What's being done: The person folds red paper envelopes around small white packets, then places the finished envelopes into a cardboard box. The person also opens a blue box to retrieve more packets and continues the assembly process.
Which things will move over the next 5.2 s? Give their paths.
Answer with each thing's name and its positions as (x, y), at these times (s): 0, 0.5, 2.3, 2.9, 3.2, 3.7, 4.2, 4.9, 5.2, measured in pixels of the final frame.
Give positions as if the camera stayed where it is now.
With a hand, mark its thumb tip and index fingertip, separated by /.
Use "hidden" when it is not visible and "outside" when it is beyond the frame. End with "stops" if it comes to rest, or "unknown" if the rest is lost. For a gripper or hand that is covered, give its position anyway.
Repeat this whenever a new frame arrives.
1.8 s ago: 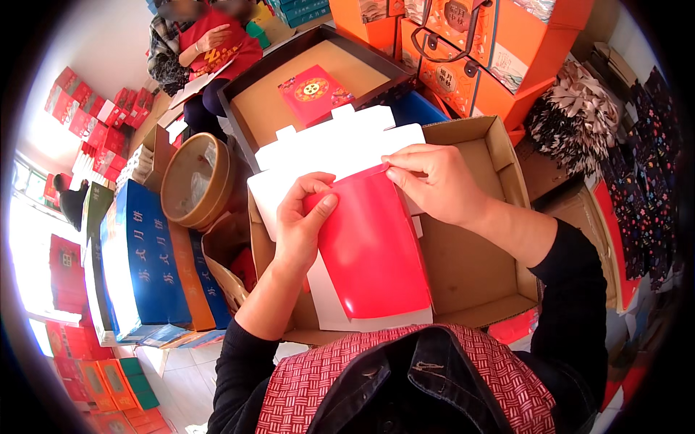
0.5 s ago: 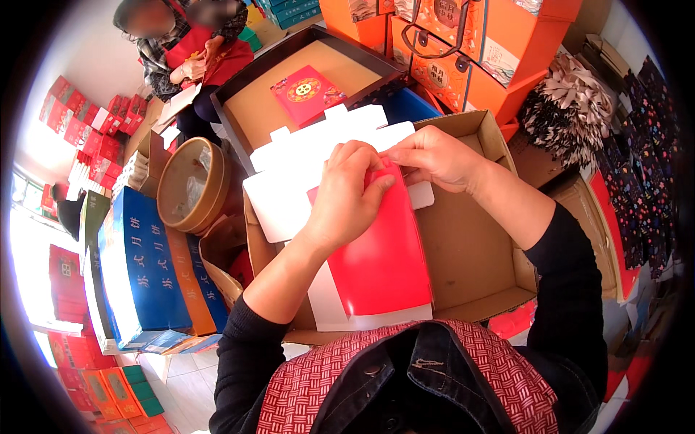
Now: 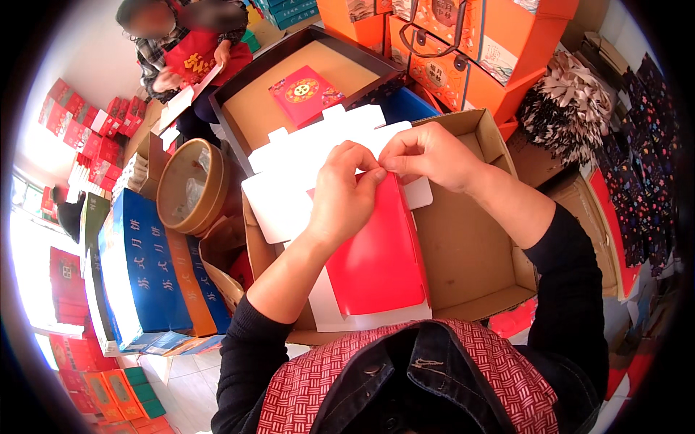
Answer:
red paper envelope box: (375, 246) (367, 249) (270, 172) (285, 169) (300, 184) (297, 176) (300, 177) (345, 271) (355, 261)
small white packet: hidden hidden (370, 290) (365, 306) (316, 189) (329, 123) hidden hidden hidden
left hand: (376, 173)/(372, 173) (362, 211)/(369, 168) (212, 228)/(236, 208) (225, 230)/(249, 210) (238, 220)/(271, 209) (239, 224)/(267, 205) (256, 231)/(270, 205) (291, 245)/(300, 216) (302, 220)/(323, 209)
right hand: (387, 167)/(388, 167) (393, 185)/(389, 178) (395, 290)/(391, 271) (371, 306)/(302, 255) (328, 141)/(239, 125) (328, 132)/(336, 31) (367, 125)/(353, 90) (379, 241)/(367, 196) (392, 196)/(379, 189)

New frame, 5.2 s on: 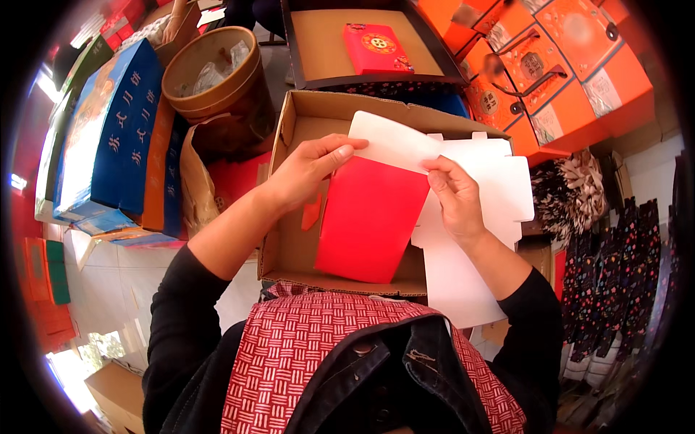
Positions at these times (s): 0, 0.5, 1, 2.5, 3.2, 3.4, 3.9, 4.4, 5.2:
red paper envelope box: (372, 212) (367, 215) (357, 215) (366, 219) stops
left hand: (349, 149)/(365, 150) (351, 160)/(363, 155) (349, 175)/(350, 153) (349, 176)/(353, 161) (365, 181)/(356, 152) (368, 184)/(350, 132) (364, 192)/(357, 159) (359, 191)/(356, 161) (314, 138)/(350, 134)
right hand: (435, 172)/(422, 161) (382, 150)/(376, 150) (381, 142)/(366, 147) (413, 156)/(400, 155) (400, 173)/(392, 163) (400, 174)/(391, 166) (405, 179)/(398, 161) (414, 190)/(413, 175) (405, 191)/(404, 176)

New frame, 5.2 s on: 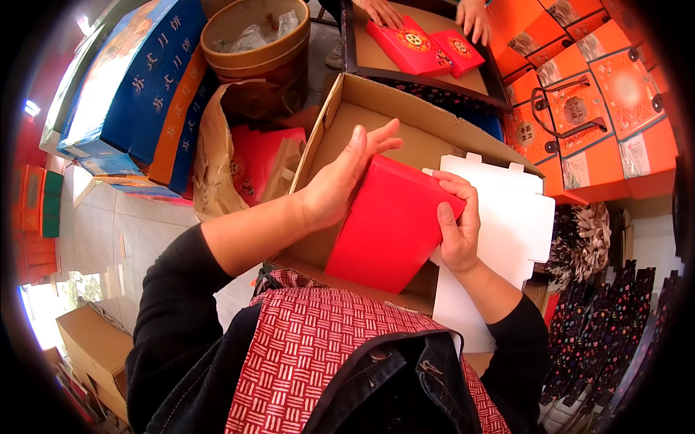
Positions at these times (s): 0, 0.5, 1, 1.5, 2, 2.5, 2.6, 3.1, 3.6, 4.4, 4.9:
red paper envelope box: (391, 225) (392, 218) (451, 103) (440, 69) outside (418, 9) (417, 7) (417, 10) stops
shallow brown cardboard box: (407, 146) (407, 146) (407, 146) (407, 146) (407, 146) (407, 146) (407, 146) (407, 146) (407, 146) (407, 146) (419, 227)
stack of flat white box blanks: (491, 239) (491, 239) (491, 239) (491, 239) (491, 239) (491, 239) (491, 239) (491, 239) (491, 239) (480, 257) (474, 262)
left hand: (366, 128)/(397, 133) (388, 142)/(389, 147) (372, 97)/(395, 104) (415, 64)/(415, 80) outside/(388, 1) (413, 9)/(409, 13) (411, 7)/(408, 10) (410, 10)/(410, 14) (430, 40)/(428, 26) (304, 143)/(309, 116) (300, 199)/(319, 172)
right hand: (439, 205)/(441, 188) (449, 212)/(433, 197) (442, 163)/(447, 134) (482, 117)/(455, 115) (420, 176)/(423, 162) (425, 179)/(429, 164) (426, 178)/(429, 164) (425, 178)/(428, 163) (424, 176)/(426, 165) (530, 240)/(532, 242) (554, 257)/(555, 259)

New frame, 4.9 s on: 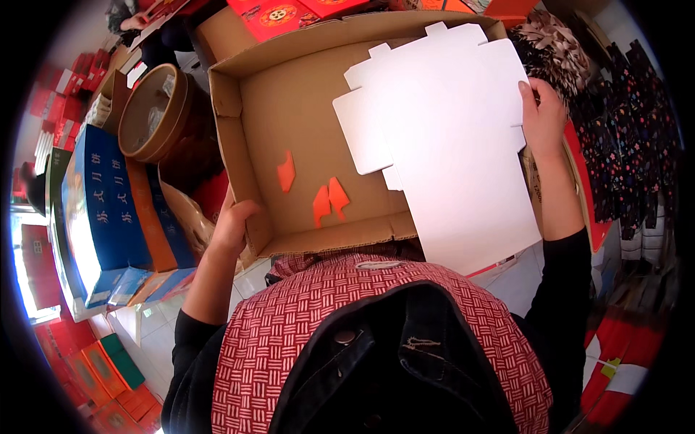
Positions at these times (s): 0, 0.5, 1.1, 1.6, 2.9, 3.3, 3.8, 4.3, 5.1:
shallow brown cardboard box: (342, 146) (328, 104) (345, 110) (320, 109) (310, 148) stops
stack of flat white box blanks: (445, 141) (514, 115) (673, 167) (486, 59) (390, 96) (391, 90) (391, 94) (394, 90) (392, 86)
blue mooncake box: (92, 206) (92, 206) (92, 206) (92, 206) (85, 223) (83, 225) (86, 226) (85, 220) (77, 220)
left hand: (255, 201)/(259, 170) (213, 176)/(213, 138) (207, 154)/(187, 127) (244, 151)/(237, 134) (92, 284)/(113, 273) (86, 272)/(101, 263) (90, 276)/(100, 266) (94, 286)/(103, 273) (101, 247)/(107, 278)
right hand: (522, 82)/(525, 85) (599, 80)/(593, 72) (661, 177)/(656, 160) (562, 78)/(550, 73) (459, 72)/(451, 66) (460, 67)/(452, 63) (460, 74)/(454, 69) (465, 72)/(457, 68) (469, 69)/(461, 68)

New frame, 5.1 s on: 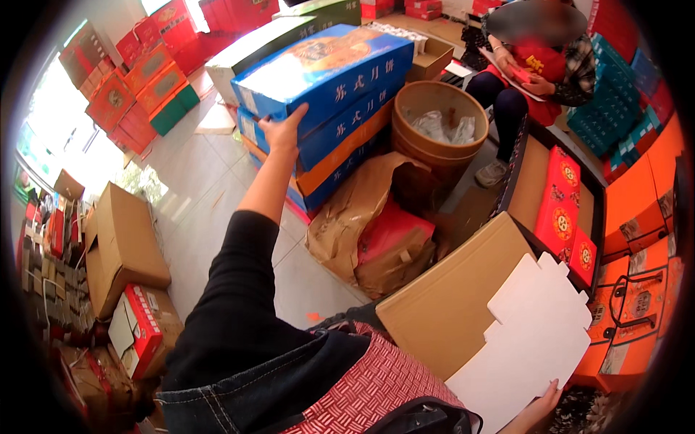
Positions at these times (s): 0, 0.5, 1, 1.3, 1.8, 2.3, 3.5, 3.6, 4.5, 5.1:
stack of flat white box blanks: (529, 336) (526, 340) (521, 345) (525, 350) (523, 356) (511, 340) (514, 335) (516, 333) (504, 322) (507, 342)
blue mooncake box: (324, 67) (325, 76) stops
left hand: (305, 105)/(272, 112) (299, 125)/(266, 130) (348, 118)/(343, 115) (351, 111)/(349, 110) (386, 143)/(383, 138) (502, 286)/(523, 264) (437, 367)/(440, 361) (438, 366)/(441, 359) (548, 252)/(549, 244) (526, 247)/(532, 232)
right hand: (558, 382)/(556, 374) (557, 384)/(554, 377) (555, 390)/(554, 386) (555, 393)/(554, 394) (551, 396)/(550, 392) (553, 369)/(559, 362) (451, 406)/(456, 406) (454, 404)/(458, 404) (557, 266)/(557, 263) (529, 323)/(543, 312)

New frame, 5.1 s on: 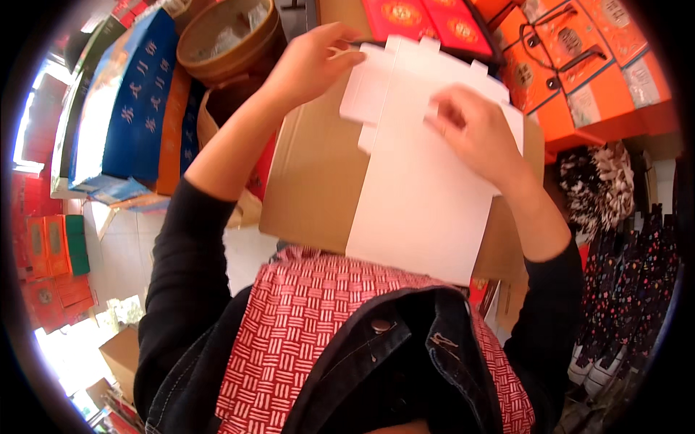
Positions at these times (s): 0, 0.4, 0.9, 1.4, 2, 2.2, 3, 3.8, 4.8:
stack of flat white box blanks: (426, 157) (433, 160) (434, 158) (432, 145) (459, 142) stops
silver utility knife: hidden hidden hidden hidden hidden hidden (209, 54) (166, 82) (161, 99)
left hand: (361, 56)/(358, 39) (299, 195)/(309, 184) (305, 207)/(311, 192) (342, 250)/(354, 206) (264, 100)/(300, 96) (203, 53)/(212, 52) (198, 53)/(195, 55) (153, 123)/(125, 107) (99, 135)/(93, 133)
right hand: (433, 121)/(439, 100) (387, 270)/(397, 243) (393, 262)/(401, 236) (399, 249)/(409, 246) (500, 170)/(494, 166) (553, 141)/(546, 146) (552, 153)/(544, 152) (162, 67)/(161, 83) (163, 99)/(164, 107)

